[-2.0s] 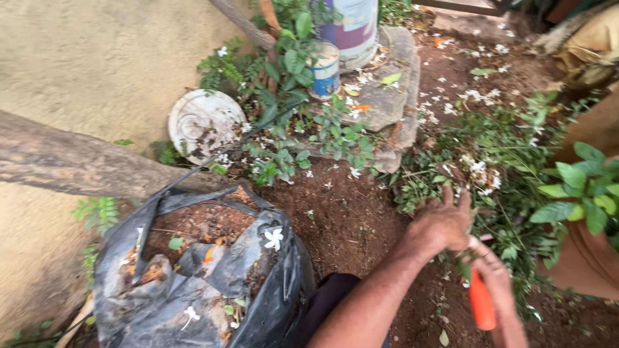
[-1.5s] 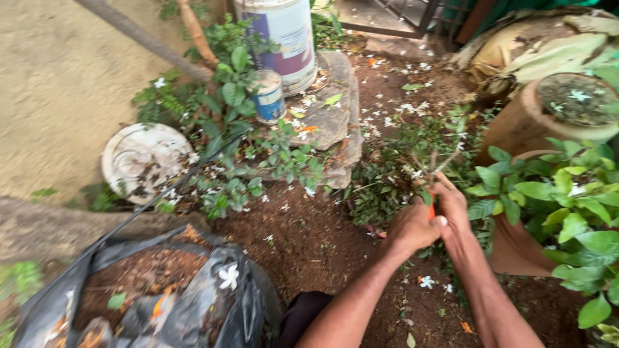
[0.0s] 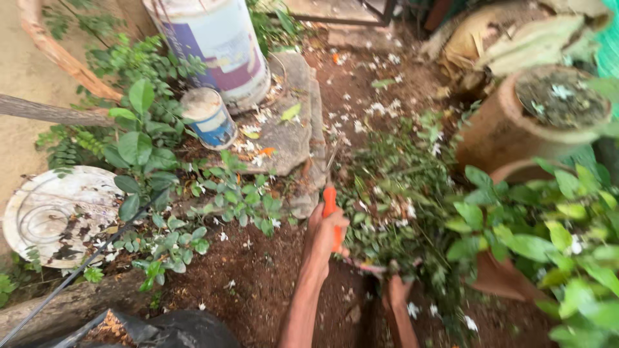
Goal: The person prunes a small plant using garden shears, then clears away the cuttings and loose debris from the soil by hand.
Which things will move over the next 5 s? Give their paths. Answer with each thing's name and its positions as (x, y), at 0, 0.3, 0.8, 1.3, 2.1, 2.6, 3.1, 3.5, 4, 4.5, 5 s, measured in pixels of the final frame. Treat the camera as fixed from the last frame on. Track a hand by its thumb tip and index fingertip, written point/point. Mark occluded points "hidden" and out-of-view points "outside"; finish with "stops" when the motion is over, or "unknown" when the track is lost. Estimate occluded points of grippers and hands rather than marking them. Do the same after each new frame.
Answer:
orange-handled hand cultivator: (329, 189) (321, 190) (312, 207) (290, 231) (280, 210) (304, 180) (274, 144) (264, 153) (300, 150) (299, 162) (306, 157)
pink basin heaped with green cuttings: (392, 208) (393, 199) (393, 162) (383, 123) (377, 115) stops
left hand: (345, 219)/(340, 212) (335, 218)/(330, 207) (328, 249)/(323, 235) (313, 281)/(306, 261) (289, 220)/(277, 217) (314, 263)/(303, 246) (244, 223)/(237, 188) (213, 239)/(219, 195) (195, 241)/(192, 208) (203, 264)/(186, 230) (165, 221)/(163, 201)
right hand: (393, 255)/(401, 247) (397, 249)/(408, 244) (398, 209)/(401, 208) (387, 159)/(391, 159) (282, 198)/(269, 213) (303, 180)/(307, 174) (276, 152)/(271, 142) (272, 155)/(266, 147) (310, 156)/(293, 147) (308, 164)/(299, 161) (313, 160)/(299, 148)

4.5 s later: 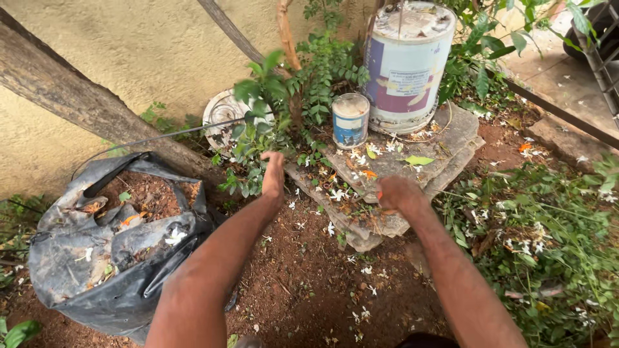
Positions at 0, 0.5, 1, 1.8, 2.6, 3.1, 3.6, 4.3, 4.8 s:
orange-handled hand cultivator: (380, 194) (388, 194) (315, 158) (378, 207) (425, 237) (571, 232) (550, 232) (559, 227) (537, 217)
left hand: (258, 195)/(270, 168) (266, 153)/(275, 141) (269, 142)/(276, 137) (256, 145)/(266, 136) (258, 142)/(266, 133) (261, 141)/(270, 133) (259, 141)/(268, 130) stops
right hand: (385, 201)/(382, 194) (389, 200)/(388, 183) (312, 151)/(317, 153) (377, 207)/(379, 216) (428, 241)/(422, 238) (551, 236)/(560, 233) (543, 232)/(546, 232) (540, 225)/(543, 236) (520, 215)/(520, 230)

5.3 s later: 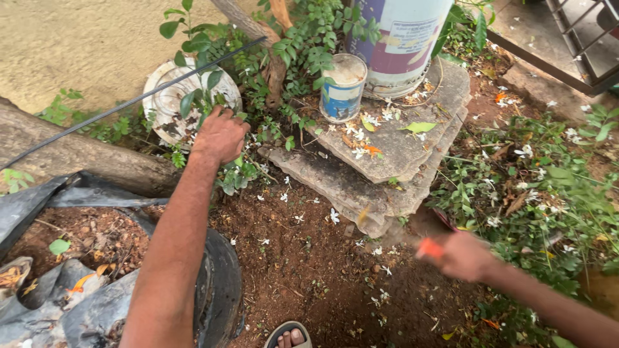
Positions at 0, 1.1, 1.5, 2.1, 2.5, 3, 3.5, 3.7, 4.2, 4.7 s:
orange-handled hand cultivator: (424, 247) (374, 268) stops
right hand: (427, 249)/(430, 250) (382, 200)/(395, 185) (377, 204)/(382, 206) (363, 206)/(381, 190) (366, 195)/(368, 199) (364, 199)/(357, 203) (357, 180)/(366, 184) (339, 192)/(363, 191) (363, 184)/(360, 181) (333, 198)/(332, 200)

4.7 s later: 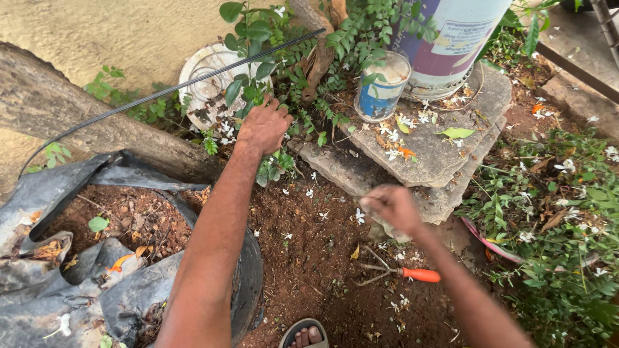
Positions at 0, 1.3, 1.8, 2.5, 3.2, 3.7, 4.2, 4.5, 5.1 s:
orange-handled hand cultivator: (401, 272) (401, 272) (401, 272) (401, 272) (401, 272) (401, 272) (401, 272) (397, 277) (424, 250)
small blue and white paint can: (381, 86) (381, 86) (374, 89) (339, 116) (309, 139) (288, 150) (296, 154) (302, 151) (314, 151)
left hand: (274, 131)/(283, 121) (280, 134)/(283, 127) (285, 134)/(294, 119) (283, 140)/(282, 120) (280, 156)/(295, 153) (270, 161)/(290, 143) (266, 149)/(281, 133) (282, 151)/(298, 134) (302, 141)/(304, 130)
right hand: (365, 201)/(363, 202) (489, 169)/(475, 164) (381, 103)/(387, 87) (339, 124)/(362, 95) (300, 164)/(317, 130) (289, 167)/(302, 131) (352, 230)/(351, 224) (429, 290)/(424, 269) (441, 258)/(430, 257)

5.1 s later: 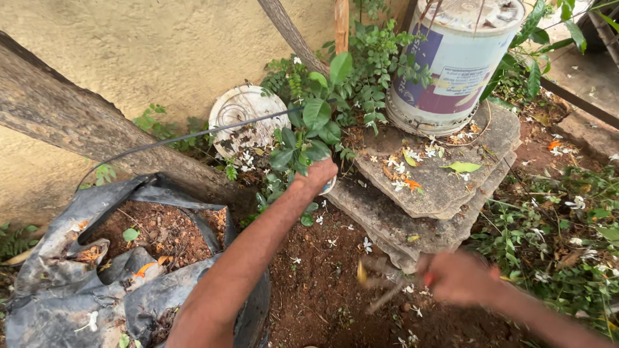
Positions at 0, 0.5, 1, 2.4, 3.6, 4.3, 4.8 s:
orange-handled hand cultivator: (424, 278) (407, 142) hidden hidden (532, 168) (490, 168) (505, 169)
left hand: (313, 171)/(316, 161) (303, 174)/(320, 160) (308, 157)/(307, 152) (314, 159)/(318, 153) (325, 171)/(335, 160) (361, 181)/(372, 158) (371, 194)/(375, 170)
right hand: (445, 290)/(434, 288) (411, 158)/(408, 138) (376, 121)/(378, 112) (373, 137)/(367, 131) (534, 176)/(538, 166) (486, 184)/(492, 171) (497, 184)/(505, 172)

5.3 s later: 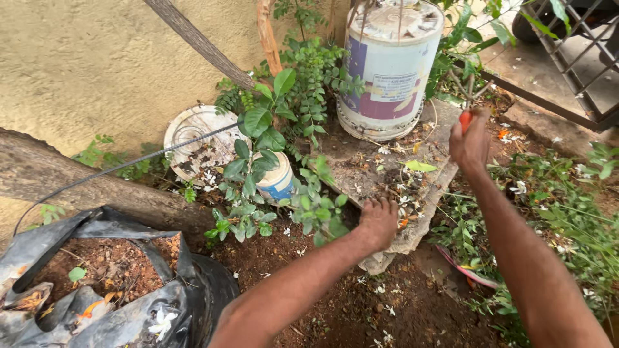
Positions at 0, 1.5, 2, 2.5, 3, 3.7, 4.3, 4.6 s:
orange-handled hand cultivator: (466, 115) (597, 189) (592, 201) (591, 207) (531, 201) (535, 207) (564, 200) (598, 199)
clump of dry twigs, leaves and petals: (399, 196) (535, 172) (542, 201) (513, 204) (498, 207) (498, 207) (498, 207) hidden
left hand: (377, 230)/(391, 198) (528, 173)/(511, 139) (432, 205)/(442, 203) (392, 221)/(419, 221) (409, 211)/(405, 212) (420, 203)/(421, 197) (470, 201)/(463, 199) (518, 199)/(529, 170)
right hand: (456, 127)/(468, 116) (599, 201)/(597, 185) (598, 215)/(592, 200) (591, 220)/(591, 210) (535, 215)/(539, 198) (542, 220)/(540, 203) (564, 211)/(572, 195) (598, 211)/(609, 194)

